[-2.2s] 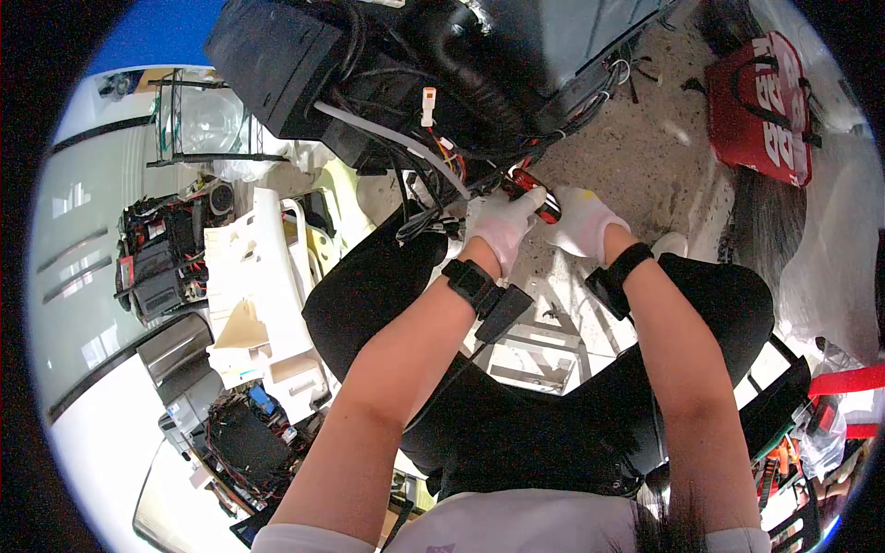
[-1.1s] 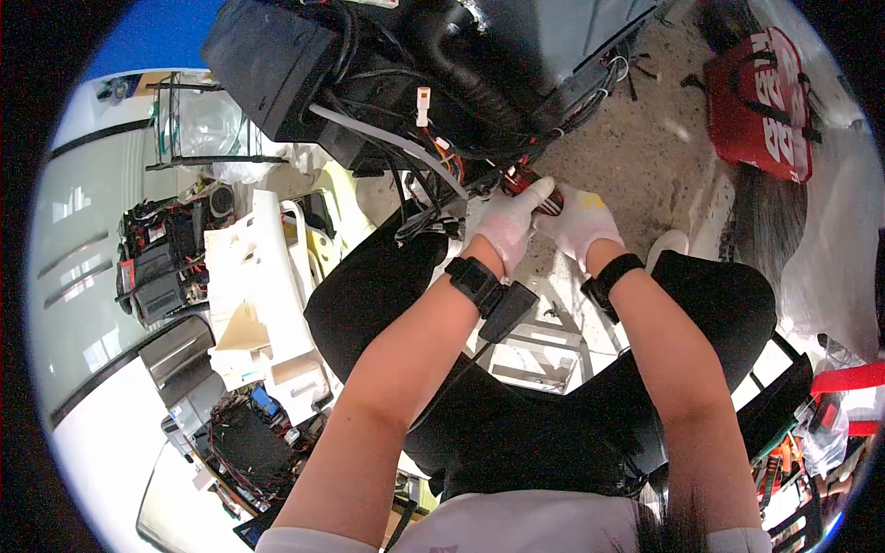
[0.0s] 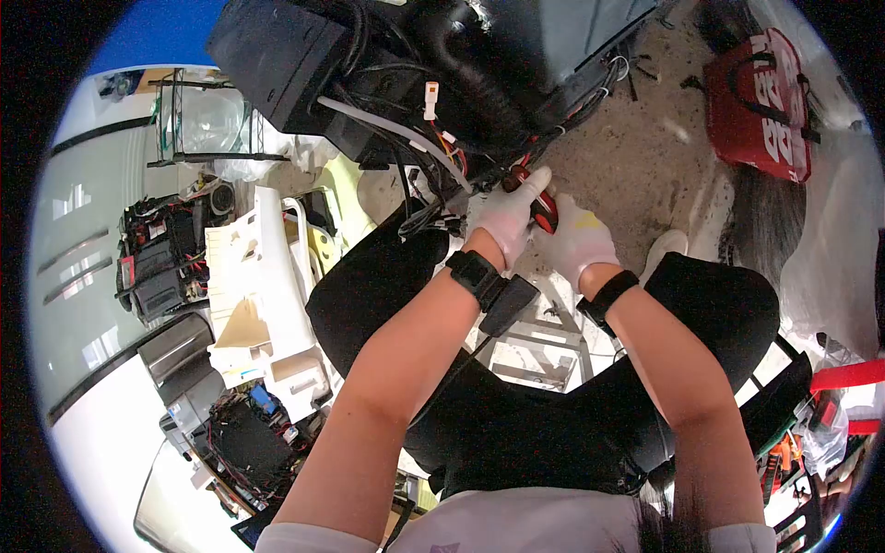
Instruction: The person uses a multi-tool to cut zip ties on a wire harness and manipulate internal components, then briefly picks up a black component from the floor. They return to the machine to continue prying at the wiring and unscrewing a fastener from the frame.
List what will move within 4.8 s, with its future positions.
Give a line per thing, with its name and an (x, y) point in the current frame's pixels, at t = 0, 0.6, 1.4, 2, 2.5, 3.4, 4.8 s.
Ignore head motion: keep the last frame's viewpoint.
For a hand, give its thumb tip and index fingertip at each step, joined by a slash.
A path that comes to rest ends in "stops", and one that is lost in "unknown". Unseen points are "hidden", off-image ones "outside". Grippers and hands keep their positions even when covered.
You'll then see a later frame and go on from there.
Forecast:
left hand: (542, 179)/(544, 181) (524, 176)/(538, 177) (525, 177)/(512, 197) (536, 183)/(515, 199) (534, 199)/(528, 185) (524, 164)/(547, 180) (538, 175)/(520, 198)
right hand: (536, 230)/(559, 219) (526, 232)/(532, 248) (527, 230)/(525, 249) (537, 230)/(558, 219) (528, 236)/(541, 234) (532, 238)/(545, 235) (530, 230)/(545, 223)

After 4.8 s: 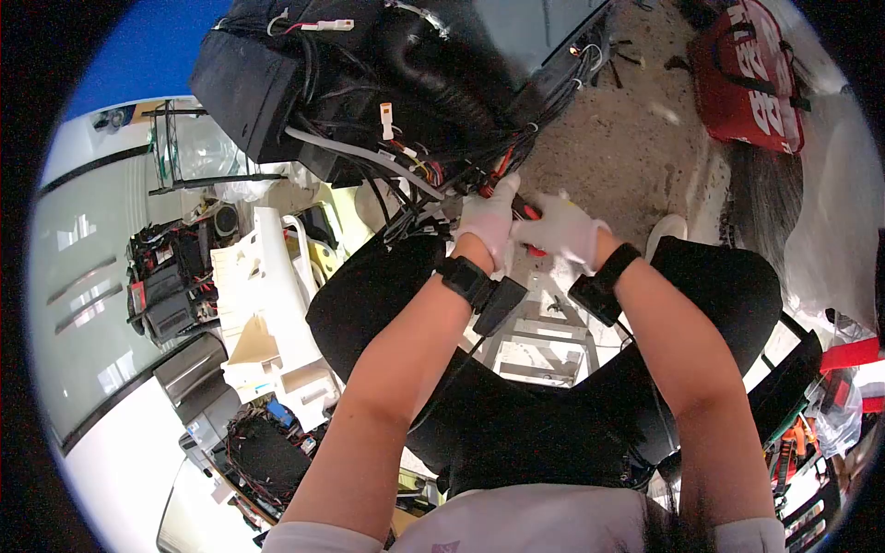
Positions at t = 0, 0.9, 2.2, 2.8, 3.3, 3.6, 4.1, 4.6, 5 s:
left hand: (518, 173)/(505, 197) (509, 201)/(498, 176) (522, 176)/(527, 186) (518, 171)/(494, 190) (495, 176)/(510, 196) (526, 177)/(497, 188) (515, 208)/(510, 183) (523, 175)/(503, 193) (521, 200)/(514, 191)
right hand: (514, 228)/(532, 219) (518, 234)/(534, 221) (516, 227)/(522, 239) (516, 230)/(530, 216) (508, 247)/(521, 248) (522, 221)/(536, 202) (505, 232)/(509, 246) (529, 223)/(536, 213) (514, 227)/(521, 241)

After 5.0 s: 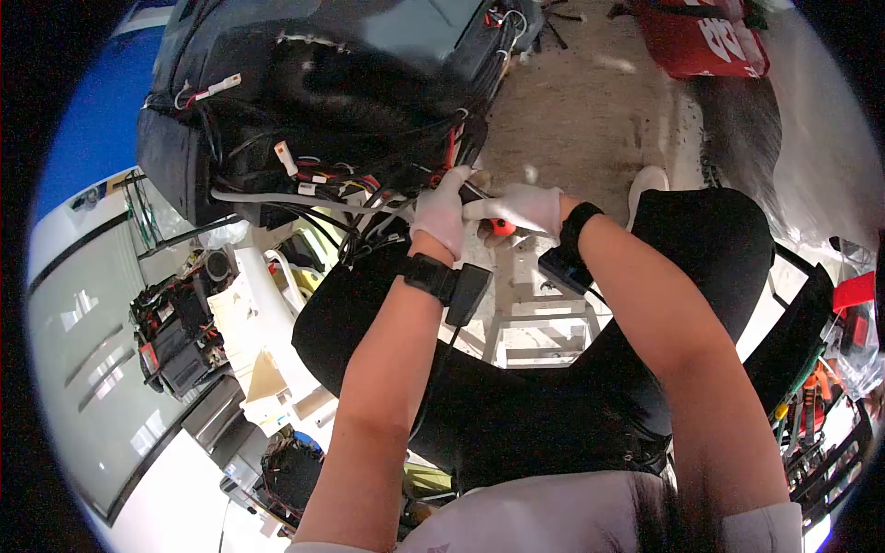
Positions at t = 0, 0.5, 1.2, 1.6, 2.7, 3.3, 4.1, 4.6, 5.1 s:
left hand: (472, 188)/(465, 181) (468, 160)/(477, 164) (470, 161)/(475, 180) (470, 171)/(461, 160) (464, 169)/(467, 180) (472, 162)/(472, 173) (451, 152)/(469, 168) (455, 170)/(478, 165) (448, 172)/(471, 165)
right hand: (464, 219)/(482, 229) (473, 211)/(494, 181) (470, 219)/(488, 227) (483, 204)/(500, 181) (473, 223)/(496, 198) (501, 199)/(505, 181) (497, 210)/(497, 174) (477, 216)/(494, 199) (467, 217)/(489, 215)

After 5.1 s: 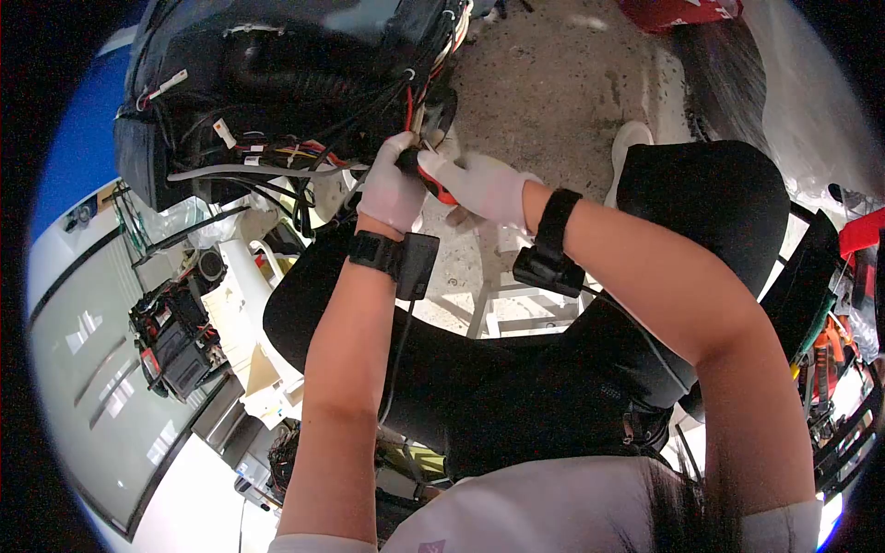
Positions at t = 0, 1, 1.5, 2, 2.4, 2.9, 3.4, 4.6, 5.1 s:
red and black screwdriver: (425, 174) (409, 139) (418, 155) (413, 150) (424, 150) (413, 146) (426, 145) (463, 144) (461, 142)
left hand: (406, 137)/(431, 128) (372, 132)/(406, 120) (387, 138)/(412, 121) (386, 129)/(415, 121) (394, 136)/(421, 125) (373, 125)/(410, 119) (390, 132)/(408, 125) (363, 138)/(348, 132) (366, 142)/(350, 133)
right hand: (420, 174)/(450, 174) (448, 144)/(437, 118) (408, 174)/(439, 183) (446, 164)/(441, 132) (425, 184)/(451, 160) (456, 165)/(447, 142) (463, 160)/(462, 141) (497, 174)/(506, 140) (492, 173)/(502, 140)

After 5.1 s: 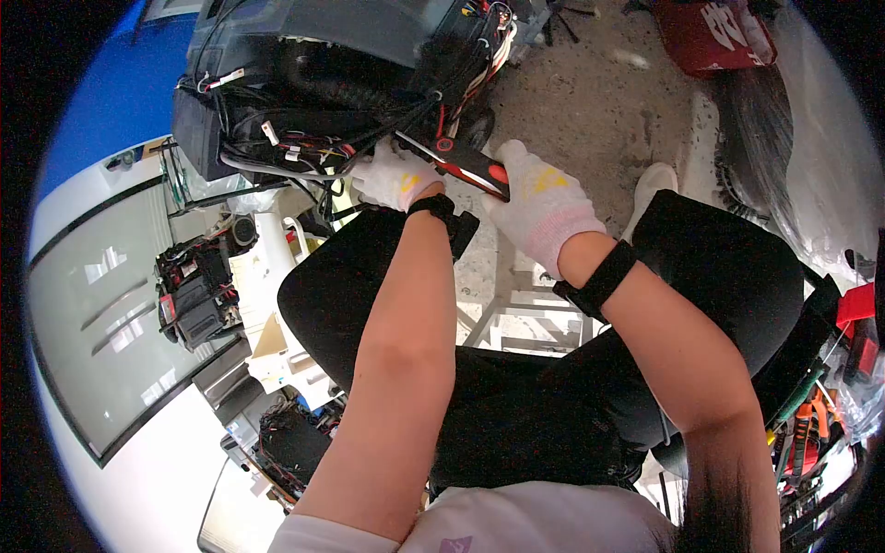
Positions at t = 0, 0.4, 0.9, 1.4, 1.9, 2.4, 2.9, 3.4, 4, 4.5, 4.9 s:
red and black screwdriver: (470, 166) (467, 169) (480, 167) (474, 166) (470, 171) (475, 164) (459, 196) (442, 176) (436, 167) stops
left hand: (398, 150)/(385, 139) (396, 149)/(383, 139) (398, 145)/(386, 138) (399, 148)/(387, 141) (400, 148)/(387, 145) (408, 179)/(407, 171) (392, 181)/(407, 183) (410, 156)/(410, 174) (399, 148)/(422, 151) (400, 147)/(419, 151) (402, 160)/(412, 173)
right hand: (493, 196)/(508, 168) (489, 199)/(506, 169) (497, 198)/(516, 165) (495, 197)/(514, 169) (489, 203)/(507, 170) (488, 197)/(509, 161) (477, 225)/(497, 192) (442, 201)/(469, 173) (433, 186)/(460, 166) (430, 182)/(457, 161) (424, 188)/(452, 177)

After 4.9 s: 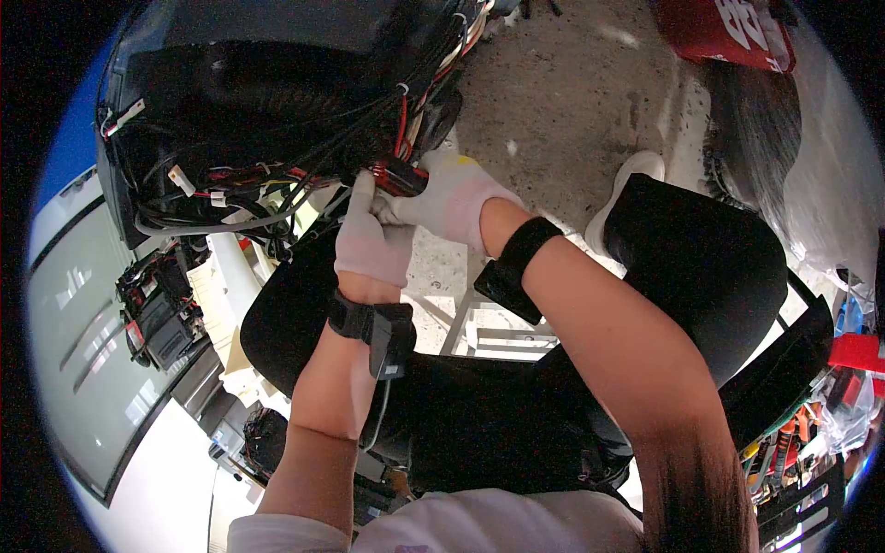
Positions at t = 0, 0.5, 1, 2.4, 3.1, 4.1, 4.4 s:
red and black screwdriver: (397, 176) (409, 191) (417, 195) (420, 200) (417, 192) (414, 226) (418, 187)
left hand: (359, 172)/(372, 188) (382, 175)/(406, 173) (407, 155)/(406, 176) (406, 171)/(424, 195) (406, 170)/(421, 205) (386, 175)/(407, 191) (396, 168)/(418, 190)
right hand: (389, 210)/(421, 187) (402, 223)/(427, 190) (422, 216)/(432, 187) (414, 226)/(447, 205) (424, 212)/(435, 180) (384, 215)/(406, 234) (417, 222)/(445, 188)

